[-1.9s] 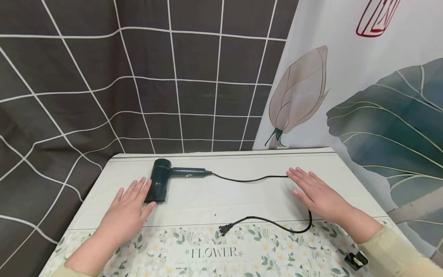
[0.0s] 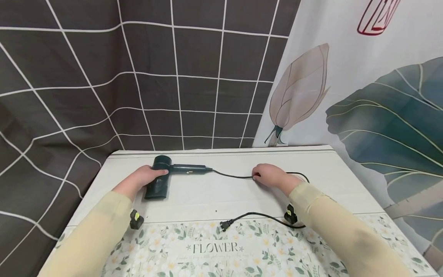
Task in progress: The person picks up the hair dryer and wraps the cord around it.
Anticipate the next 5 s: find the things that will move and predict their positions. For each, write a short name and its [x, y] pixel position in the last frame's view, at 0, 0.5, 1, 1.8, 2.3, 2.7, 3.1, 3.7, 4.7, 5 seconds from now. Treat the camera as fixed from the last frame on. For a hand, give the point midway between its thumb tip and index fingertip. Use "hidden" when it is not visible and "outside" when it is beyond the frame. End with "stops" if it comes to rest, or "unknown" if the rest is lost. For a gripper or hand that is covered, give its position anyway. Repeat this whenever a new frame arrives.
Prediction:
dark green hair dryer with black cord: [165, 170] [166, 171] [161, 169] [170, 171] [172, 173] [174, 176] [181, 180] [185, 187] [192, 197] [194, 197]
left hand: [160, 173] [161, 175] [155, 173] [165, 175] [166, 176] [169, 178] [175, 182] [181, 187] [189, 195] [191, 195]
right hand: [257, 179] [257, 178] [257, 179] [243, 195] [237, 194] [235, 192] [234, 185] [233, 182] [229, 183] [228, 185]

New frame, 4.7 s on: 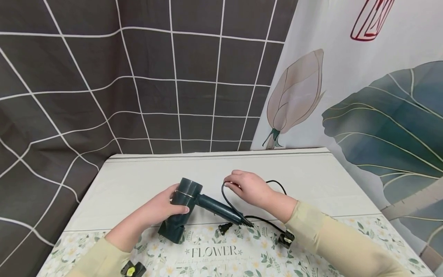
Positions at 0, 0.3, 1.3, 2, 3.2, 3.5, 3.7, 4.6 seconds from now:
dark green hair dryer with black cord: [190, 199] [192, 200] [192, 189] [187, 183] [185, 187] [186, 190] [185, 190] [188, 195]
left hand: [187, 198] [190, 198] [188, 189] [182, 185] [178, 188] [179, 190] [179, 190] [182, 195]

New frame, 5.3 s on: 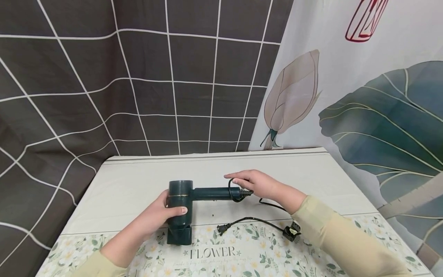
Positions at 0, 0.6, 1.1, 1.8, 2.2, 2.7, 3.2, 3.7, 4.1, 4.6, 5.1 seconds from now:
dark green hair dryer with black cord: [186, 197] [190, 193] [189, 190] [181, 188] [178, 187] [177, 189] [180, 193] [183, 199] [184, 200] stops
left hand: [183, 200] [186, 196] [187, 193] [178, 192] [174, 191] [172, 192] [176, 196] [179, 200] [179, 202] stops
right hand: [232, 180] [232, 178] [233, 183] [232, 193] [231, 195] [231, 192] [232, 189] [234, 186] [234, 182] [235, 174] [237, 171]

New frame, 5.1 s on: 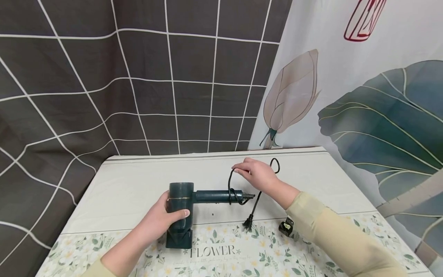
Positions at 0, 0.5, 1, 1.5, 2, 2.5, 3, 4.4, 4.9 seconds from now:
dark green hair dryer with black cord: [187, 199] [186, 194] [187, 190] [184, 187] [181, 188] [178, 188] [179, 192] [183, 199] [184, 200]
left hand: [182, 201] [183, 196] [184, 193] [180, 191] [177, 191] [175, 191] [174, 195] [178, 200] [179, 201]
right hand: [237, 171] [235, 180] [232, 189] [227, 196] [226, 198] [226, 194] [229, 189] [239, 173] [237, 170]

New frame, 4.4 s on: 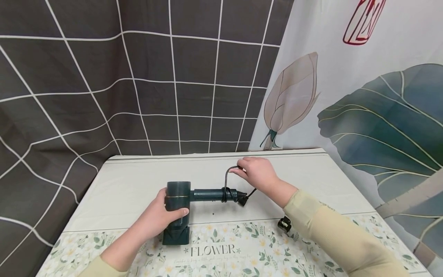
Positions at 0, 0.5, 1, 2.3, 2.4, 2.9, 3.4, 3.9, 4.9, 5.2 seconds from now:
dark green hair dryer with black cord: [184, 198] [186, 199] [187, 201] [188, 186] [187, 184] [182, 175] [180, 175] [181, 181] [183, 190] [183, 190]
left hand: [179, 199] [181, 200] [182, 201] [184, 188] [184, 186] [177, 179] [175, 179] [175, 184] [178, 191] [177, 191]
right hand: [240, 173] [238, 170] [234, 170] [231, 178] [230, 177] [227, 188] [228, 193] [229, 187] [236, 184] [235, 183]

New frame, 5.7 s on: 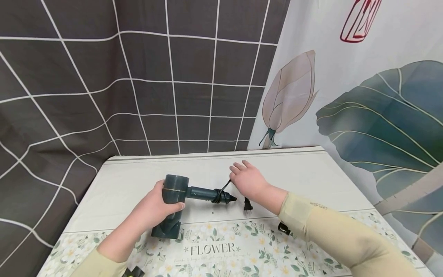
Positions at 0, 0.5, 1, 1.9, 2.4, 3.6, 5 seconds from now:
dark green hair dryer with black cord: [181, 192] [185, 198] [188, 199] [188, 201] [187, 201] [191, 187] [181, 180]
left hand: [176, 193] [182, 198] [185, 200] [184, 201] [184, 202] [188, 190] [177, 184]
right hand: [237, 179] [232, 181] [232, 176] [239, 167] [238, 166] [225, 181] [226, 193]

